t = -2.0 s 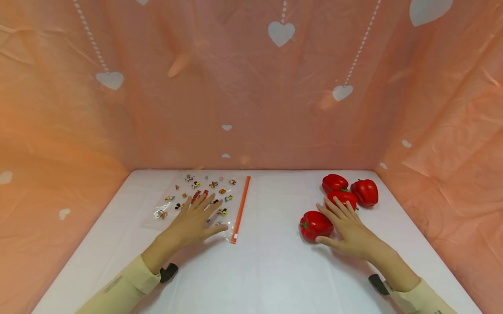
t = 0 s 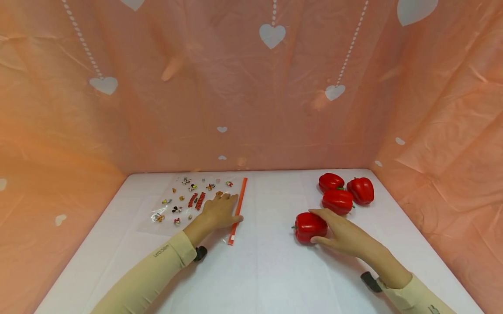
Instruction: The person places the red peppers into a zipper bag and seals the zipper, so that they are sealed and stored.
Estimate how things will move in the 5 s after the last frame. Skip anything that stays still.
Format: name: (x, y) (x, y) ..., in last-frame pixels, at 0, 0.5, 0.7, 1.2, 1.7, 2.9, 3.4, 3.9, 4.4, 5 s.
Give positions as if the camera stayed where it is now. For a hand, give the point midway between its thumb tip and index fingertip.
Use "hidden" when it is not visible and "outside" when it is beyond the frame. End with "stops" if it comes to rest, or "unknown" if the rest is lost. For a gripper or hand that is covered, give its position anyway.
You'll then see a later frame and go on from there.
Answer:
red bell pepper: (310, 228) (307, 228) (304, 228) (296, 229) (283, 225) (254, 202) (247, 195) (244, 189) (245, 193) (245, 198)
left hand: (237, 208) (234, 206) (232, 208) (228, 214) (226, 211) (224, 208) (225, 208) (227, 207) (224, 200) (223, 195)
right hand: (308, 227) (307, 228) (306, 228) (301, 229) (289, 225) (259, 203) (252, 197) (248, 192) (249, 195) (250, 198)

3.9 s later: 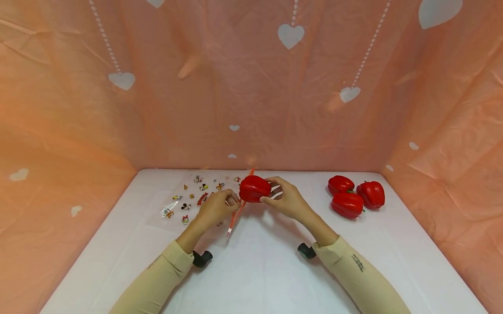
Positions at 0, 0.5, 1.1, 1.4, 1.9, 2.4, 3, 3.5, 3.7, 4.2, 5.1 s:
clear printed zipper bag: (205, 204) (206, 201) (207, 200) (213, 200) stops
red bell pepper: (255, 188) (256, 192) (255, 197) (255, 199) (254, 200) (254, 201) (248, 201) stops
left hand: (237, 205) (234, 198) (234, 193) (239, 195) (242, 196) stops
right hand: (259, 191) (260, 194) (260, 198) (260, 199) (258, 200) (258, 200) (257, 200) (261, 198) (263, 197) (286, 196) (328, 198)

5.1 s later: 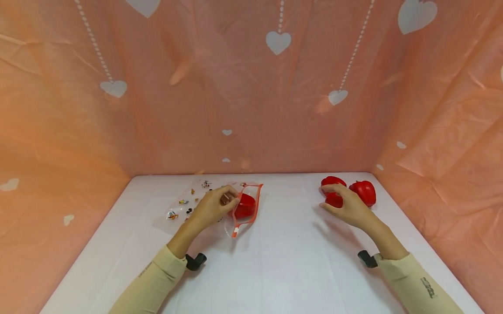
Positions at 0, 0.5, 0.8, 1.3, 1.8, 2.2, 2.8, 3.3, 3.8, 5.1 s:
red bell pepper: (340, 204) (340, 204) (340, 204) (340, 204) (340, 205) (333, 200) (317, 201) (298, 205) (285, 208) (264, 210)
right hand: (320, 199) (333, 197) (337, 201) (341, 205) (347, 208) (339, 203) (323, 203) (305, 207) (291, 209) (270, 211)

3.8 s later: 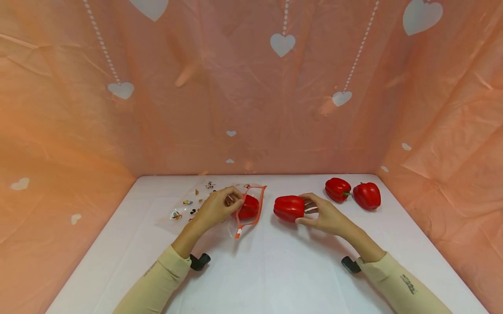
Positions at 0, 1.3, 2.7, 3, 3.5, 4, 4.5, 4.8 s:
red bell pepper: (289, 208) (268, 211) (251, 197) (248, 197) (246, 196) (243, 195) (240, 196) (237, 199)
right hand: (295, 210) (274, 212) (256, 198) (253, 198) (251, 197) (249, 197) (248, 197) (249, 201)

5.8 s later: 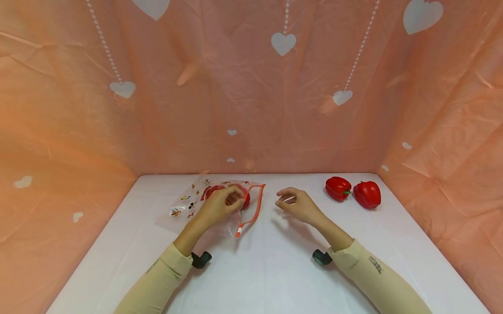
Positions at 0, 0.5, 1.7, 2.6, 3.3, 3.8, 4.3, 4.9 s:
red bell pepper: (338, 188) (338, 188) (338, 188) (338, 189) (338, 188) (335, 189) (326, 191) (309, 192)
right hand: (274, 200) (291, 195) (332, 183) (339, 185) (340, 189) (336, 190) (328, 191) (311, 193)

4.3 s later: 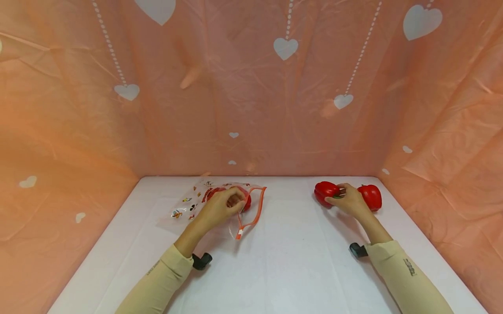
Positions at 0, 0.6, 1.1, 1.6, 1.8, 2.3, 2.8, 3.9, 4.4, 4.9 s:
red bell pepper: (327, 194) (310, 195) (297, 198) (287, 202) (283, 203) (272, 209) (259, 214) (247, 217) (242, 217) (240, 216)
right hand: (329, 194) (312, 195) (299, 198) (291, 202) (287, 204) (275, 209) (263, 214) (250, 214) (247, 215) (245, 215)

